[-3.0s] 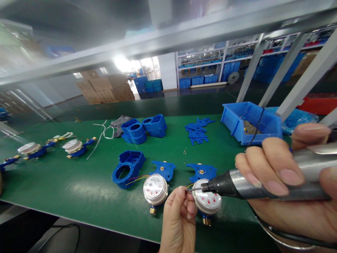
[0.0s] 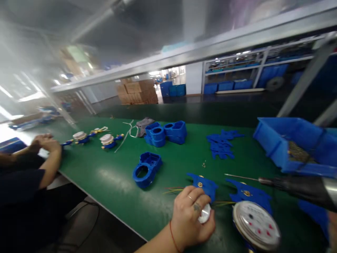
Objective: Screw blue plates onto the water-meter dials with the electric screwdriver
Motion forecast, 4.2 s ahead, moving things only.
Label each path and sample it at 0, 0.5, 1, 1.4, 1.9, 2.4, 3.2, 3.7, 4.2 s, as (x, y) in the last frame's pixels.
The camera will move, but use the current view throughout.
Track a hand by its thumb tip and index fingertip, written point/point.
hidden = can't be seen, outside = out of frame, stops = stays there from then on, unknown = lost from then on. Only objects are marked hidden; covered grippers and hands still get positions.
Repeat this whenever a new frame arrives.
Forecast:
black and silver electric screwdriver: hidden outside (269, 162) (266, 167) (276, 168) (271, 168) (243, 165) (239, 155) (231, 153)
water meter with white dial and blue plate: (200, 204) (199, 205) (204, 216) (204, 219) (204, 219) (205, 219) (203, 220) stops
small metal screw: hidden (215, 177) (203, 178) (203, 184) (207, 188) (207, 188) hidden hidden hidden
left hand: (213, 211)/(216, 204) (210, 209)/(214, 200) (218, 225)/(218, 212) (218, 224)/(220, 215) (219, 225)/(222, 216) (218, 225)/(221, 216) (218, 226)/(221, 215) (217, 224)/(219, 214) (217, 223)/(218, 214)

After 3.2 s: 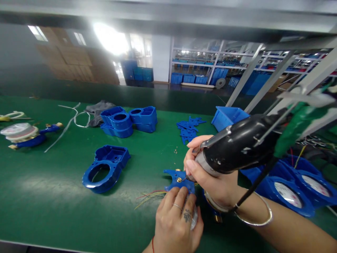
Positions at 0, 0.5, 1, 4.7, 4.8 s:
black and silver electric screwdriver: (232, 148) (225, 137) (217, 136) hidden hidden
water meter with white dial and blue plate: (182, 208) (178, 208) (177, 208) (186, 198) (186, 198)
left hand: (194, 207)/(196, 197) (193, 207)/(195, 197) (193, 206)/(194, 197) (166, 160)/(167, 162) (166, 163)/(168, 163)
right hand: (187, 159)/(193, 148) (190, 145)/(197, 133) (182, 146)/(190, 137) unknown

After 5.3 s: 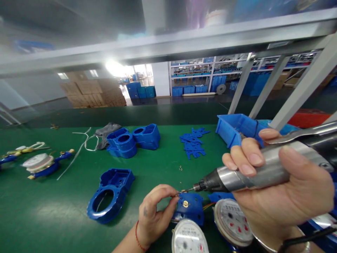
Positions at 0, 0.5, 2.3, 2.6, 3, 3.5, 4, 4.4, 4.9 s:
black and silver electric screwdriver: (295, 160) (297, 162) (284, 158) (259, 158) (234, 166) (204, 170) (204, 169) (195, 162) (189, 161)
water meter with white dial and blue plate: (189, 233) (189, 233) (189, 233) (186, 237) (184, 242) stops
small metal screw: (178, 193) (178, 194) (187, 199) (181, 197) (162, 205) hidden hidden hidden hidden
left hand: (173, 199)/(172, 193) (173, 199)/(174, 193) (168, 214)/(172, 202) unknown
right hand: (282, 150)/(266, 139) (275, 151)/(263, 142) (248, 161)/(240, 152) (229, 161)/(226, 152) (210, 167)/(210, 157) (175, 177)/(179, 167) (176, 177)/(179, 167) (168, 173)/(174, 151) (161, 171)/(169, 163)

